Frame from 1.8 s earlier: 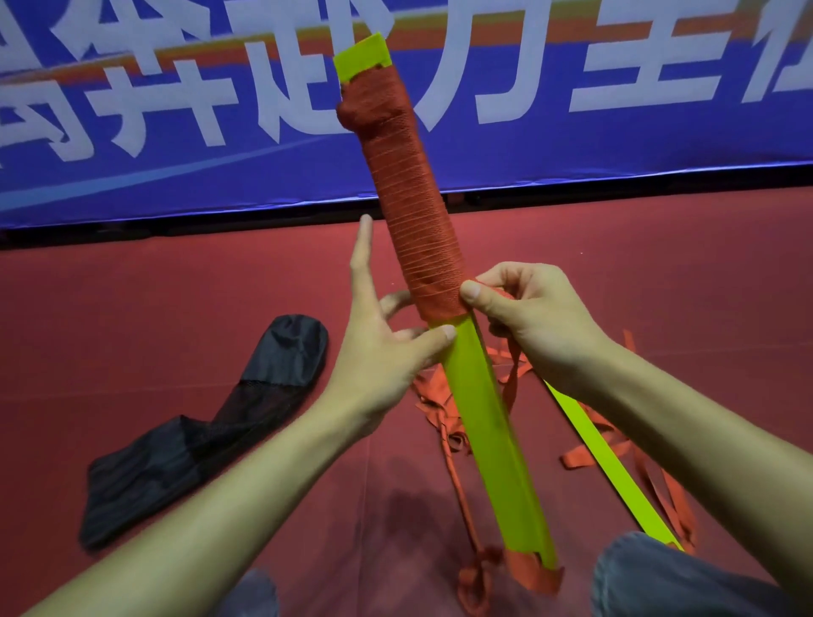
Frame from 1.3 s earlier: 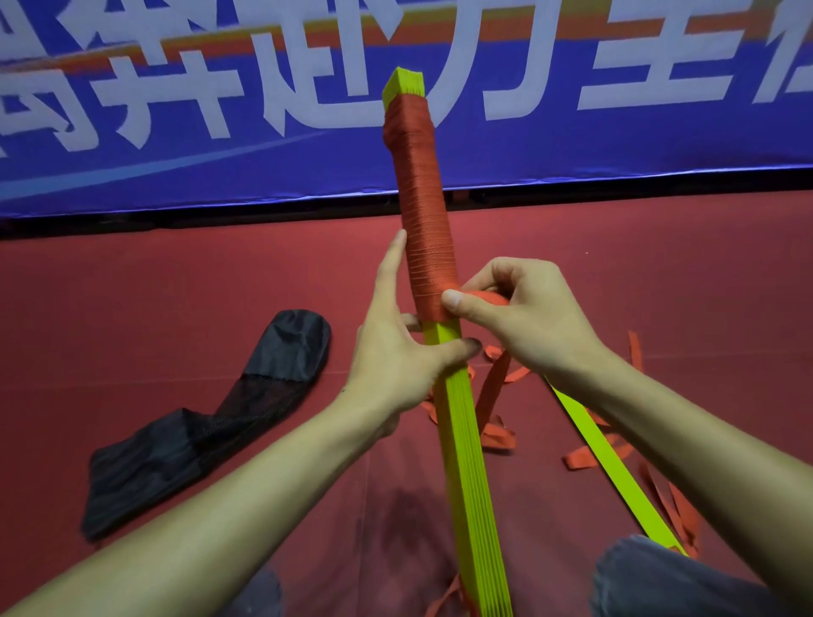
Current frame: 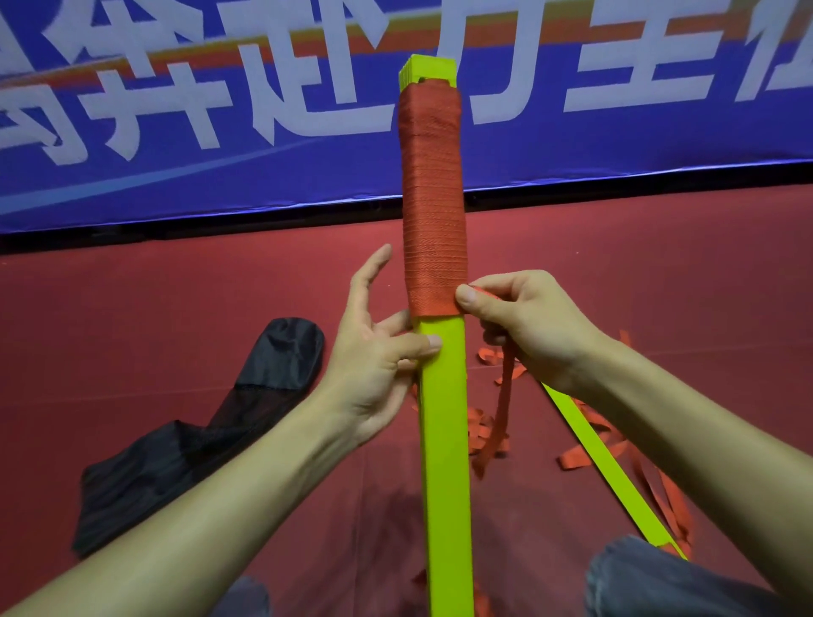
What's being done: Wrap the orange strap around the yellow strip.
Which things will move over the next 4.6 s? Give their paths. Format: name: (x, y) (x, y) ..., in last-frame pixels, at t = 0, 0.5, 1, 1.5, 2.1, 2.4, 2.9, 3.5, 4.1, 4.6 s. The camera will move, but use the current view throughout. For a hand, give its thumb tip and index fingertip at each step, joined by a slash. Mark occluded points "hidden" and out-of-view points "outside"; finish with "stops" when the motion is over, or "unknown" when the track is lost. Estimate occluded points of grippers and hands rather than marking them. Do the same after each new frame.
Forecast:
stack of yellow strips: (443, 356) (430, 341) (424, 344) (436, 340) (432, 350) (439, 338) (428, 338) (430, 348) (449, 355) (442, 345)
orange strap: (433, 206) (426, 193) (405, 214) (404, 187) (409, 202) (403, 196) (391, 200) (404, 211) (408, 209) (424, 197)
orange strap: hidden (451, 574) (466, 605) (437, 570) (429, 569) (425, 568) (421, 561) (425, 576) (450, 575) (472, 575)
left hand: (441, 349)/(409, 246) (476, 360)/(413, 236) (447, 358)/(405, 261) (453, 364)/(409, 249) (427, 375)/(431, 264) (467, 359)/(389, 231) (459, 354)/(390, 232) (453, 364)/(408, 248) (449, 378)/(436, 261) (487, 367)/(403, 236)
right hand: (452, 293)/(447, 312) (426, 302)/(456, 305) (443, 299)/(458, 303) (458, 294)/(459, 298) (445, 305)/(435, 319) (436, 295)/(458, 305) (418, 306)/(441, 311) (445, 300)/(465, 298) (447, 307)/(437, 317) (422, 302)/(466, 306)

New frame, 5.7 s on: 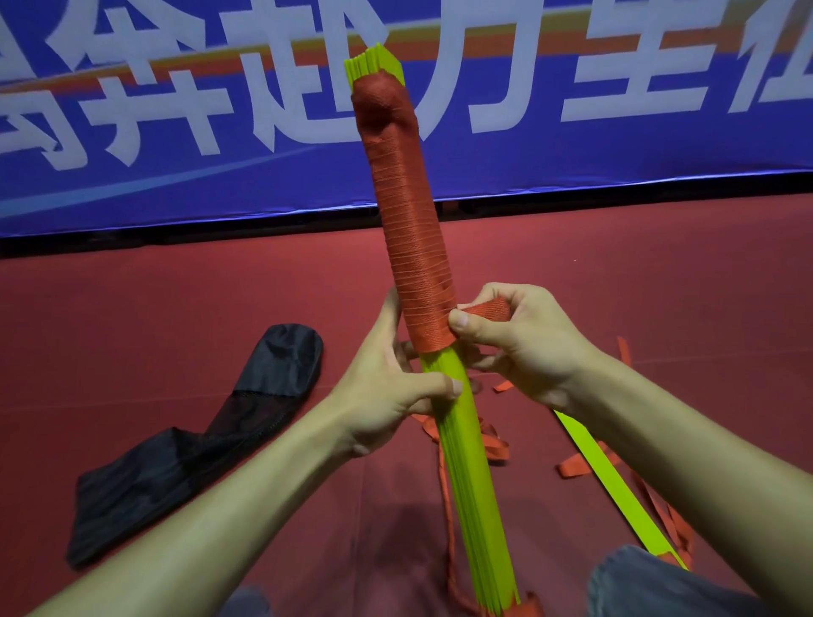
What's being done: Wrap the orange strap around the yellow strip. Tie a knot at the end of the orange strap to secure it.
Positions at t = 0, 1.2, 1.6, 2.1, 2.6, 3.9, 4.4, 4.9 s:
stack of yellow strips: (443, 364) (438, 380) (429, 421) (439, 497) (444, 524) stops
orange strap: (408, 219) (420, 249) (415, 315) (431, 421) (435, 444) stops
orange strap: (457, 585) (430, 588) (410, 540) (415, 591) outside stops
left hand: (457, 393)/(448, 298) (462, 370)/(405, 269) (450, 401)/(399, 327) (434, 457)/(420, 430) (436, 482)/(426, 454) (431, 478)/(433, 474) (426, 470)/(429, 470) (431, 479)/(432, 473)
right hand: (444, 323)/(469, 322) (440, 334)/(480, 328) (424, 375)/(442, 360) (435, 464)/(447, 451) (443, 484)/(457, 473) (431, 492)/(449, 472) (428, 495)/(447, 472) (426, 496)/(443, 473)

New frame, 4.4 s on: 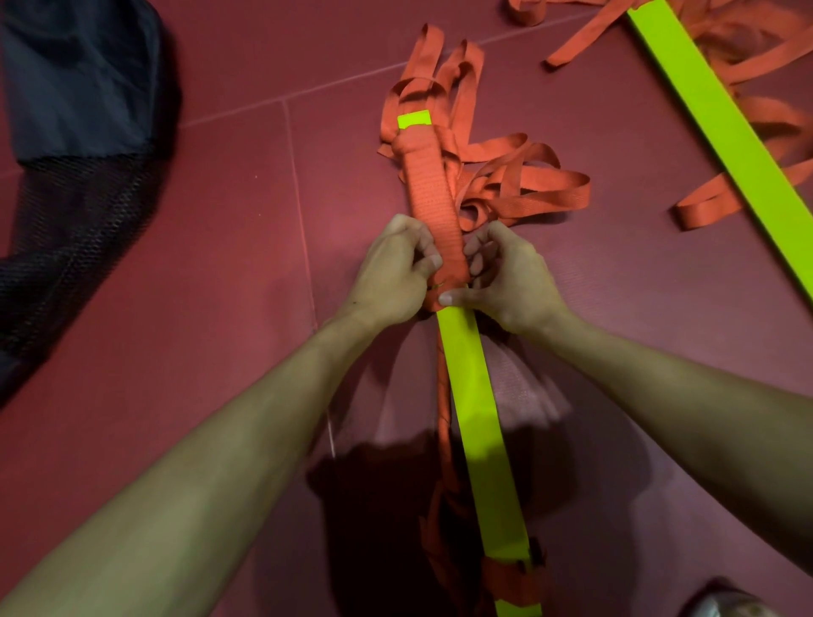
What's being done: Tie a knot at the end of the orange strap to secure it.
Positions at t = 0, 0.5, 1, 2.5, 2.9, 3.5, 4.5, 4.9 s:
left hand: (426, 258)/(432, 260) (437, 273)/(439, 264) (431, 256)/(433, 262) (442, 267)/(439, 270) (438, 278)/(444, 278) (439, 282)/(439, 281) (438, 256)/(440, 262) (441, 248)/(441, 254)
right hand: (436, 303)/(468, 258) (432, 307)/(461, 262) (433, 308)/(459, 260) (445, 302)/(459, 282) (446, 304)/(457, 281) (445, 305)/(457, 284) (446, 281)/(460, 283) (445, 267)/(458, 263)

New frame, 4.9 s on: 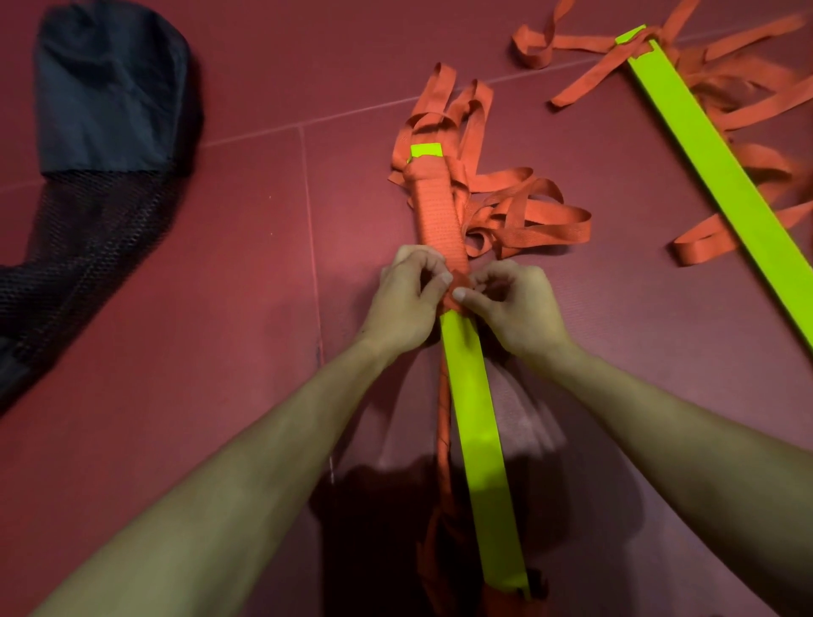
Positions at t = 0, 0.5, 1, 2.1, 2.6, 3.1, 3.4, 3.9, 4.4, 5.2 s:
stack of yellow strips: (466, 369) (466, 367) (468, 365) (459, 357) (458, 359) (447, 364) (450, 364) (451, 357) (455, 332) (585, 236)
orange strap: (441, 233) (439, 235) (441, 234) (445, 233) (443, 231) (445, 231) (445, 231) (440, 212) (428, 170) outside
orange strap: (438, 547) (438, 547) (438, 547) (438, 547) (438, 547) (438, 547) (438, 547) (438, 547) (410, 507) outside
left hand: (447, 273)/(447, 280) (460, 326)/(439, 272) (482, 318)/(440, 268) (452, 304)/(445, 282) (476, 313)/(438, 276) (466, 319)/(442, 265) (475, 321)/(441, 265) (469, 299)/(435, 241) (483, 245)/(424, 188) (498, 277)/(514, 83)
right hand: (451, 292)/(463, 289) (462, 279)/(471, 290) (452, 280)/(472, 283) (458, 274)/(474, 278) (457, 269)/(476, 276) (462, 264)/(475, 277) (446, 287)/(466, 282) (458, 260)/(481, 268) (464, 240)/(465, 248) outside/(575, 241)

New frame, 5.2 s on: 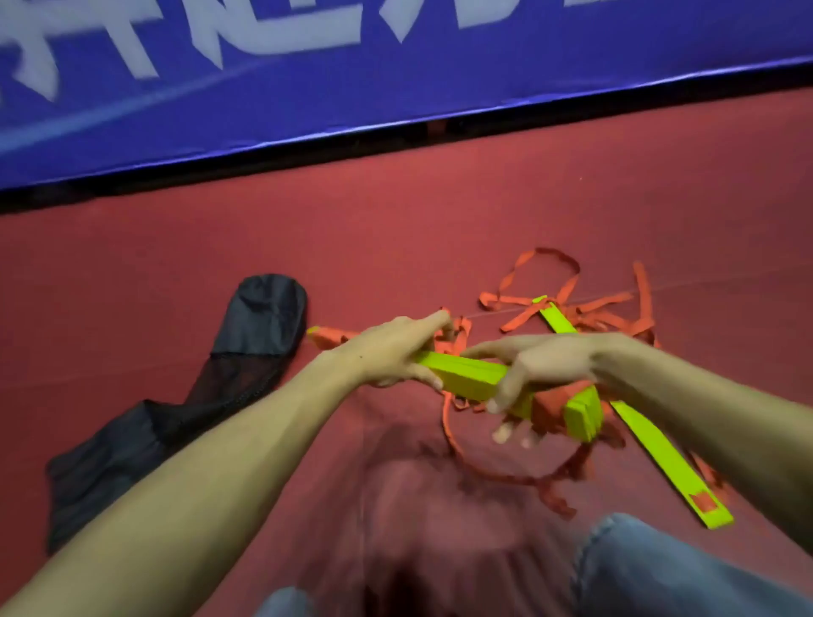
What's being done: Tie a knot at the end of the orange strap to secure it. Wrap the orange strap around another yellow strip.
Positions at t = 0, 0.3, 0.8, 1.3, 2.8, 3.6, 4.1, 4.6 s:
stack of yellow strips: (460, 374) (424, 337) (458, 464) (448, 456) (427, 458) (424, 485) (417, 475) (408, 466)
orange strap: (335, 338) (315, 460) outside (467, 607) (448, 610) outside (443, 612) (439, 600)
orange strap: (546, 481) (735, 419) hidden hidden hidden hidden hidden hidden
left hand: (445, 388)/(448, 338) (430, 359)/(417, 295) (450, 338)/(475, 246) (446, 300)/(452, 239) (415, 271)/(406, 221) (411, 303)/(409, 253) (397, 298)/(395, 252) (378, 292)/(374, 248)
right hand: (489, 416)/(451, 373) (478, 242)/(483, 249) (410, 264)/(401, 243) (433, 292)/(398, 244) (412, 295)/(412, 255) (449, 327)/(466, 286) (467, 306)/(504, 306) (486, 340)/(506, 314)

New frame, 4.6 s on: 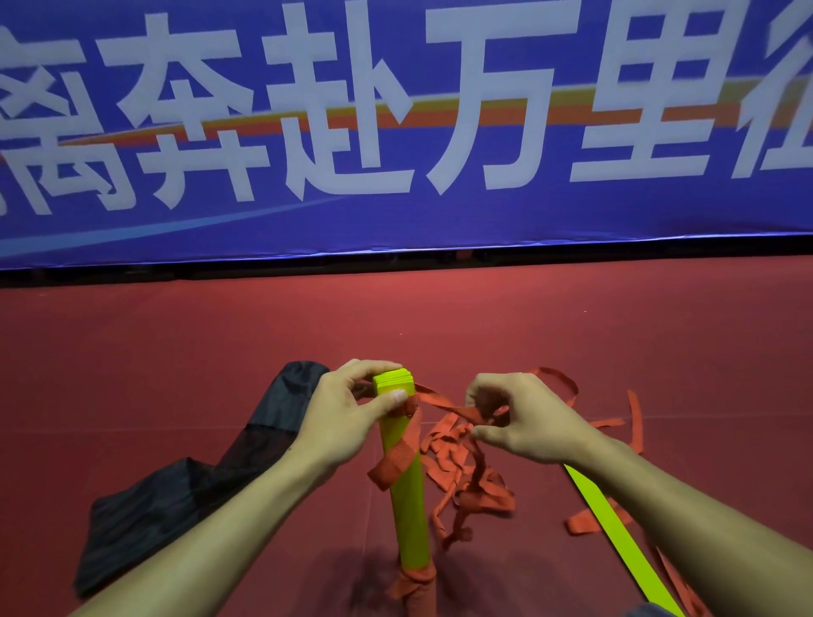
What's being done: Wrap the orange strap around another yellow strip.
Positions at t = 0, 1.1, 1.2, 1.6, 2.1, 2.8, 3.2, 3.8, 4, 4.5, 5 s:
stack of yellow strips: (409, 502) (408, 504) (407, 503) (406, 500) (422, 507) (431, 514) (431, 518) (427, 511) (423, 508) (419, 507) (417, 503)
orange strap: (418, 592) (418, 596) (418, 595) (418, 594) (427, 599) (433, 603) (434, 609) (432, 599) stops
orange strap: (470, 420) (462, 422) (465, 422) (472, 413) (463, 414) (459, 431) (459, 438) (461, 419) (462, 417) (471, 416) (471, 411)
left hand: (404, 392)/(406, 368) (403, 394)/(406, 369) (399, 393)/(401, 367) (399, 389)/(399, 364) (426, 400)/(425, 375) (437, 431)/(446, 369) (444, 435)/(446, 387) (432, 429)/(436, 391) (424, 421)/(427, 381) (416, 417)/(419, 378) (414, 410)/(415, 373)
right hand: (466, 432)/(476, 415) (456, 425)/(464, 433) (464, 426)/(467, 432) (475, 424)/(485, 422) (450, 421)/(463, 423) (445, 420)/(472, 433) (449, 418)/(470, 441) (453, 422)/(466, 417) (459, 428)/(461, 404) (473, 426)/(488, 413) (478, 424)/(496, 418)

